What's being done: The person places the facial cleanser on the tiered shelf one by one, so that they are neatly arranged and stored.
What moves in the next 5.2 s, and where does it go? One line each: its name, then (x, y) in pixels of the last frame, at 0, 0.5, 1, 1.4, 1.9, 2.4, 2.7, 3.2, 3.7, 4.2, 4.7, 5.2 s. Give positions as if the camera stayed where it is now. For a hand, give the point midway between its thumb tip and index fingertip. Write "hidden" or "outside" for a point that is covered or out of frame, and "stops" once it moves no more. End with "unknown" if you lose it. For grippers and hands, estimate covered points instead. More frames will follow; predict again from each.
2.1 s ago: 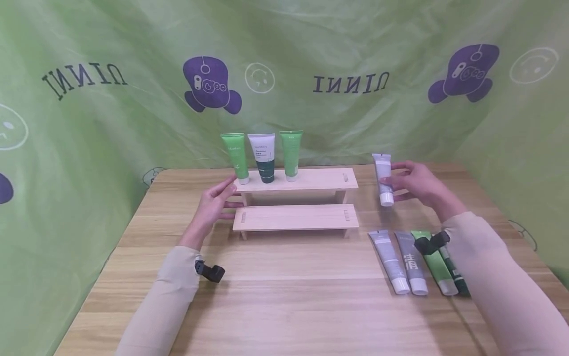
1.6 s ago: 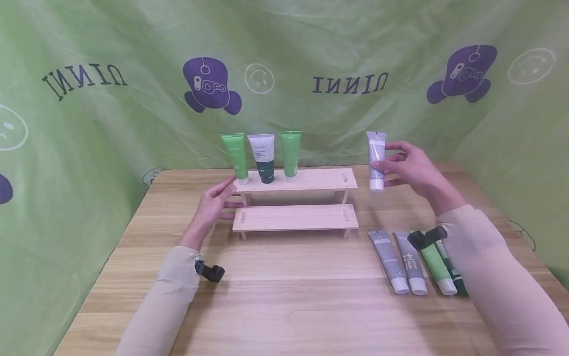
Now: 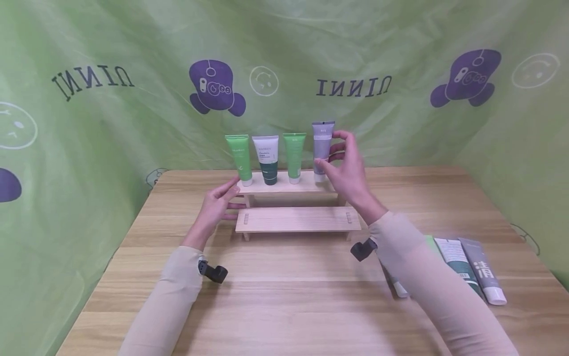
grey tube with large Chinese character: (484, 271) (484, 271) (484, 271) (484, 271) (484, 271) (484, 271) (484, 271) (484, 271) (484, 271) (484, 271) (484, 271) (482, 259)
right hand: (325, 148) (325, 151) (324, 153) (324, 154) (323, 155) (325, 158) (339, 164) (386, 185) (452, 227) (492, 251) (495, 259) (488, 259)

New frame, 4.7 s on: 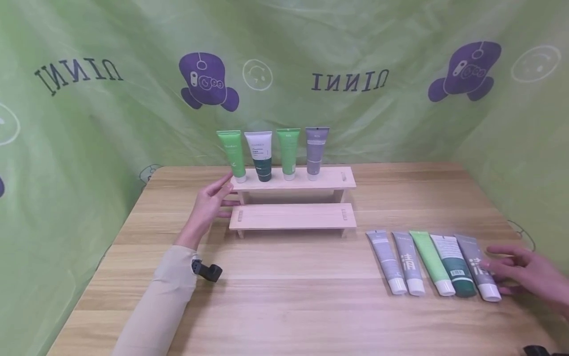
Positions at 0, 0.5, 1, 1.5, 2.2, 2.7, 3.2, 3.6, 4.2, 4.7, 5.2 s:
grey tube with large Chinese character: (477, 267) (477, 267) (474, 266) (477, 265) (458, 225) (408, 184) (364, 159) (347, 150) stops
right hand: (491, 256) (484, 256) (482, 257) (485, 255) (465, 217) (413, 178) (368, 157) (350, 147) (343, 151) stops

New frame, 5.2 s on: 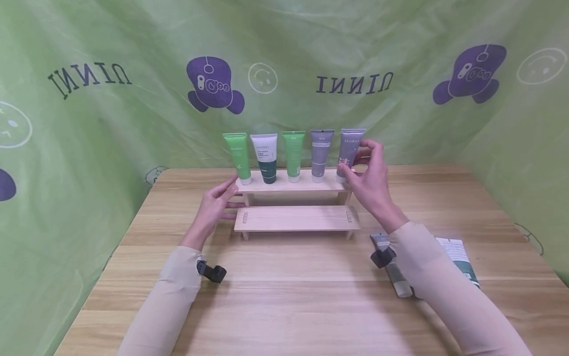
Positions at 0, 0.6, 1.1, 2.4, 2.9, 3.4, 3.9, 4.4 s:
white and dark green tube: (461, 261) (461, 261) (461, 261) (461, 261) (459, 264) (459, 265) (459, 266) (458, 249)
right hand: (351, 155) (374, 163) (423, 188) (471, 255) (466, 257) (466, 257) (467, 258) (464, 242)

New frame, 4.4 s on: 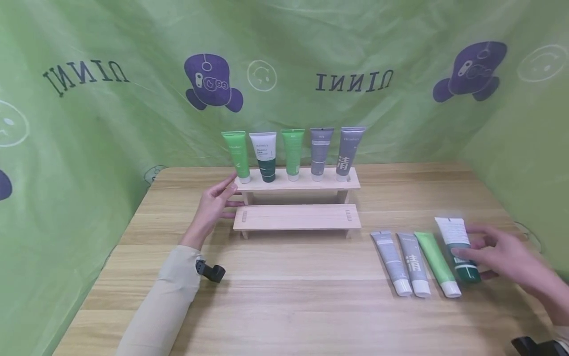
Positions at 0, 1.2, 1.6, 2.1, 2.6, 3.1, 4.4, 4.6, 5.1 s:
white and dark green tube: (460, 249) (316, 199) (285, 199) (260, 198) (253, 198) stops
right hand: (464, 241) (319, 195) (286, 196) (262, 196) (255, 196) (254, 196) (253, 200) (258, 203) (306, 212)

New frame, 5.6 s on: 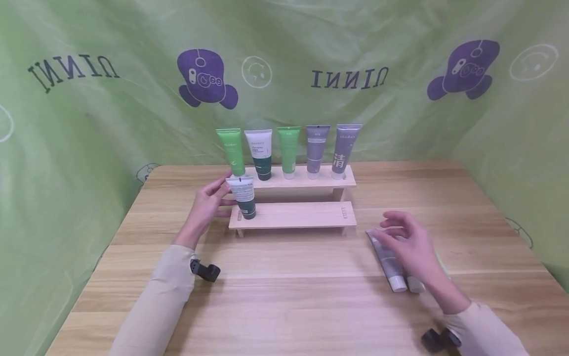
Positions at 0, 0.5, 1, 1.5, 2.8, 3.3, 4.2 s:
light green cleanser tube: (432, 260) (432, 260) (432, 260) (431, 260) (431, 257) (403, 238) (302, 203)
right hand: (380, 224) (438, 237) (448, 255) (440, 257) (437, 255) (406, 235) (306, 204)

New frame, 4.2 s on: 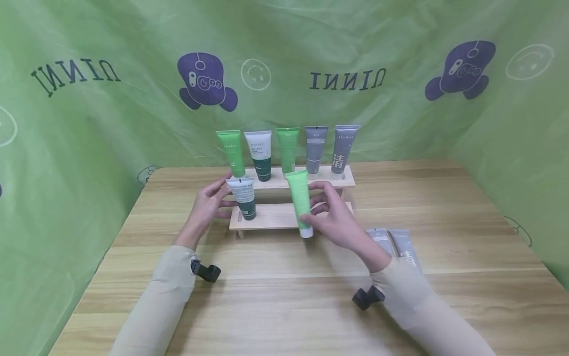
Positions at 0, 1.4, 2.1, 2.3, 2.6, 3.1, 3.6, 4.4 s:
light green cleanser tube: (301, 203) (269, 195) stops
right hand: (306, 204) (271, 198) (272, 200) (272, 200) (274, 201) (305, 210) (367, 219) (419, 244)

